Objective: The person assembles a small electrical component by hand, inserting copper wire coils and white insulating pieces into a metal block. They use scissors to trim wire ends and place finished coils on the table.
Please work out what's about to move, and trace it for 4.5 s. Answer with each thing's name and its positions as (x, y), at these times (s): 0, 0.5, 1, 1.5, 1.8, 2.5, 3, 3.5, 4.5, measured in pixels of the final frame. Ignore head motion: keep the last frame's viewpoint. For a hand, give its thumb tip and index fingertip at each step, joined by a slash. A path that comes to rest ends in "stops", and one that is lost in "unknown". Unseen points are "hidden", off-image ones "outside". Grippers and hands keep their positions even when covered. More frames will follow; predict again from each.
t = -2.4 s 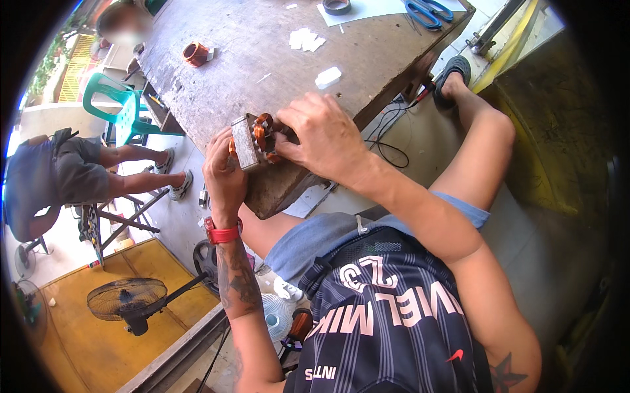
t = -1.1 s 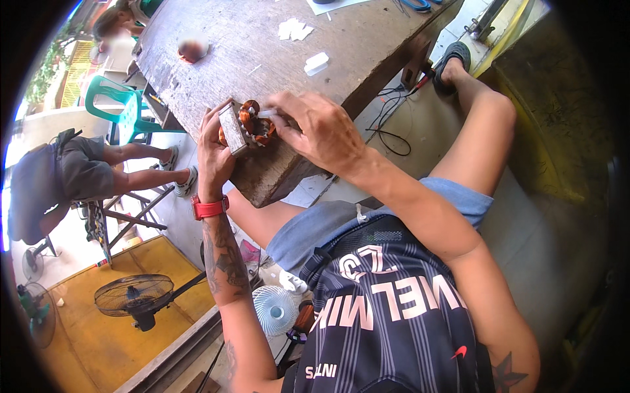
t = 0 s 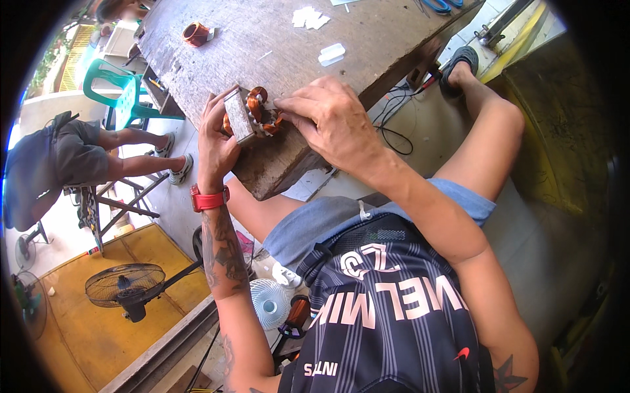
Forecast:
metal stator block with copper windings: (249, 114) (250, 115) (249, 115) (249, 116) (248, 116) (257, 112) (219, 120) (225, 175) (258, 165)
white insulating piece: hidden hidden hidden hidden hidden (213, 89) (184, 106) (193, 120) (242, 101)
left hand: (255, 124)/(249, 98) (255, 125)/(251, 99) (257, 125)/(251, 98) (258, 127)/(250, 99) (239, 119)/(230, 90) (258, 97)/(214, 87) (178, 131)/(180, 104) (150, 194)/(187, 115) (169, 166)/(227, 99)
right hand: (289, 116)/(282, 100) (277, 113)/(271, 102) (278, 115)/(271, 101) (297, 122)/(275, 107) (295, 128)/(276, 102) (271, 135)/(284, 99) (324, 195)/(328, 181) (311, 180)/(284, 161) (252, 143)/(238, 127)

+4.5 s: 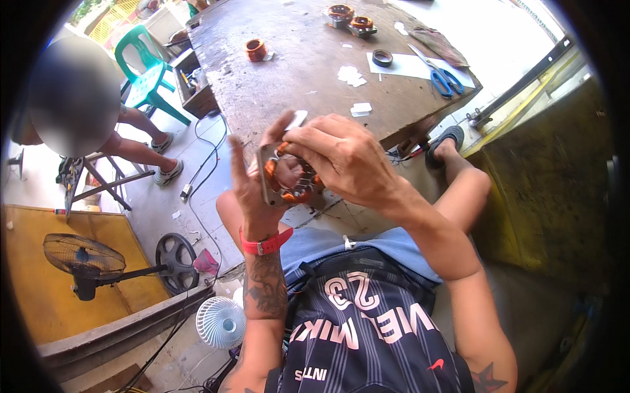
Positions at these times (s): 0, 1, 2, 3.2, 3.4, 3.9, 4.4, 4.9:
metal stator block with copper windings: (289, 174) (251, 140) (286, 133) (279, 139) (279, 139) (293, 126) stops
black tape roll: (382, 58) (334, 75) hidden hidden hidden hidden hidden hidden
white insulating piece: (359, 114) (359, 114) (356, 118) (304, 144) (305, 139) (325, 163) (323, 183) (322, 183)
white insulating piece: (361, 107) (361, 107) (361, 107) (361, 107) (361, 107) (361, 107) (359, 120) (325, 177)
white insulating piece: (296, 120) (230, 103) (274, 95) hidden hidden hidden hidden hidden
left hand: (215, 145)/(283, 114) (195, 121)/(225, 101) (237, 103)/(258, 98) (270, 153)/(270, 137) (267, 149)/(266, 132) (260, 176)/(247, 152) (314, 189)/(309, 179) (308, 195)/(304, 185)
right hand: (298, 153)/(292, 137) (332, 95)/(344, 68) (361, 114)/(365, 107) (317, 167)/(309, 146) (319, 160)/(312, 141) (333, 168)/(329, 155) (356, 121)/(358, 106) (328, 191)/(323, 158)

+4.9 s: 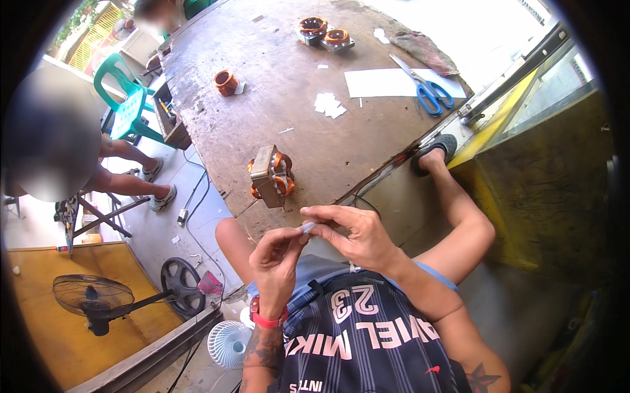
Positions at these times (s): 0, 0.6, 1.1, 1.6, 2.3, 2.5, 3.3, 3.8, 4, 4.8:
blue-handled scissors: (427, 90) (427, 90) (427, 90) (427, 90) (427, 90) (427, 90) (427, 90) (419, 88) (416, 84) (420, 198)
copper wire coil: (225, 83) (225, 83) (225, 83) (225, 83) (202, 88) (172, 130) (306, 275) (331, 238) (346, 237) (328, 163)
left hand: (295, 238)/(291, 229) (240, 182)/(235, 171) (241, 189)/(240, 176) (214, 111)/(214, 98) (208, 85)/(193, 81) (158, 124)/(150, 124) (288, 273)/(281, 263) (313, 248)/(313, 223) (329, 246)/(326, 215) (312, 174)/(306, 147)
right hand: (313, 237)/(304, 206) (328, 151)/(326, 140) (327, 153)/(325, 140) (328, 153)/(327, 144) (330, 153)/(328, 145) (332, 152)/(330, 142) (370, 210)/(363, 218) (426, 82)/(432, 77) (426, 95)/(432, 82) (392, 208)/(398, 182)

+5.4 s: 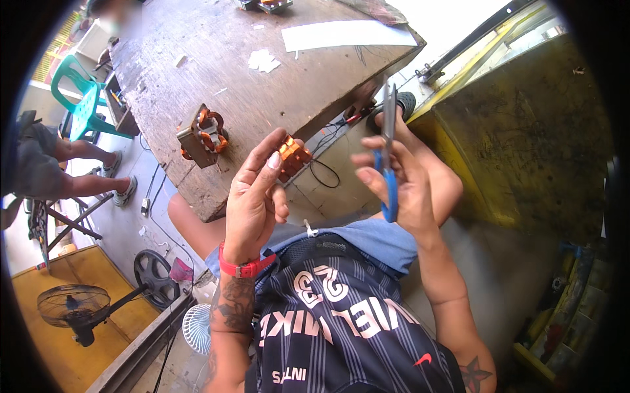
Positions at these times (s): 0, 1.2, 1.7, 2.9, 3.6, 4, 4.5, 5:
blue-handled scissors: (389, 167) (354, 233) (352, 230) (345, 232) (344, 232) (341, 237) (339, 234) (377, 56)
copper wire coil: (292, 157) (304, 188) (306, 191) (304, 191) (300, 187) (299, 185) (304, 188) (307, 208)
left hand: (270, 156)/(280, 135) (280, 190)/(296, 171) (288, 195)/(304, 175) (289, 196)/(303, 179) (280, 196)/(290, 176) (274, 196)/(287, 181) (282, 198)/(297, 183) (317, 217)/(313, 211)
right hand: (360, 173)/(367, 140) (339, 256)/(349, 218) (338, 255)/(347, 220) (334, 261)/(341, 227) (331, 262)/(338, 227) (331, 264)/(338, 229) (332, 264)/(338, 235) (382, 63)/(380, 44)

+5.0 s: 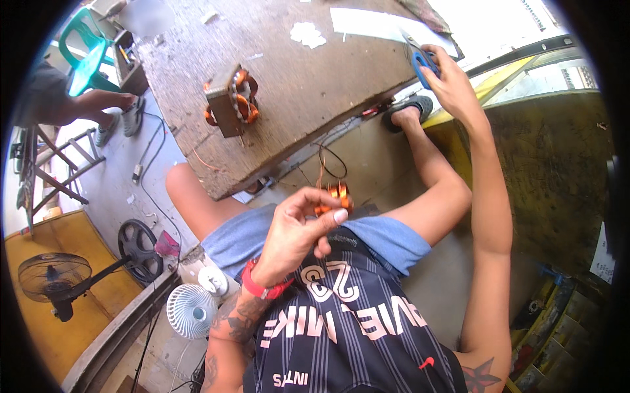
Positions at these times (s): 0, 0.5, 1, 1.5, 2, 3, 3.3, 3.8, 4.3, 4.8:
blue-handled scissors: (421, 59) (416, 40) stops
copper wire coil: (335, 199) outside (260, 14) outside (271, 27) (303, 74) (287, 61) (284, 35) (275, 45) (275, 60)
copper wire coil: hidden hidden hidden hidden (269, 27) (281, 22) stops
left hand: (343, 211)/(337, 203) outside (254, 27)/outside (153, 148)/(134, 138) (150, 205)/(142, 179) (278, 63)/(296, 47) (278, 55)/(288, 44) (270, 75)/(265, 50) (272, 50)/(235, 34) (261, 56)/(278, 27)
right hand: (424, 66)/(424, 47) (293, 58)/(281, 35) (287, 33)/(292, 16) outside (283, 41)/(286, 38) (300, 58)/(290, 77) (286, 71)/(280, 65) (285, 45)/(266, 46) (277, 74)/(275, 62) (277, 80)/(274, 71)

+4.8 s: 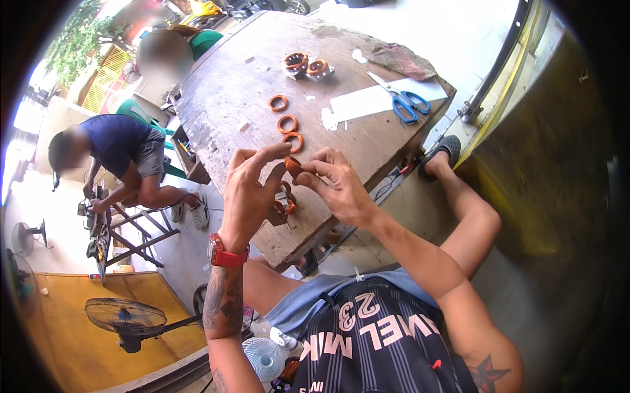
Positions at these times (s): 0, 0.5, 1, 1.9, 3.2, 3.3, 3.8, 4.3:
metal stator block with copper windings: (282, 204) (282, 204) (282, 204) (273, 216) (274, 218) (274, 218) (286, 213) (278, 210)
copper wire coil: (293, 168) (295, 181) (301, 188) (307, 194) (289, 202) (288, 202) (289, 197) (286, 196)
left hand: (283, 168)/(288, 145) (283, 173)/(285, 161) (277, 186)/(288, 165) (254, 229)/(262, 214) (269, 220)/(267, 201) (270, 221)/(268, 203) (275, 228)/(279, 202) (268, 221)/(269, 202)
right hand: (298, 183)/(297, 174) (306, 192)/(295, 183) (313, 201)/(305, 194) (323, 206)/(320, 200) (309, 213)/(305, 203) (308, 214)/(305, 204) (311, 208)/(300, 199) (299, 210)/(291, 200)

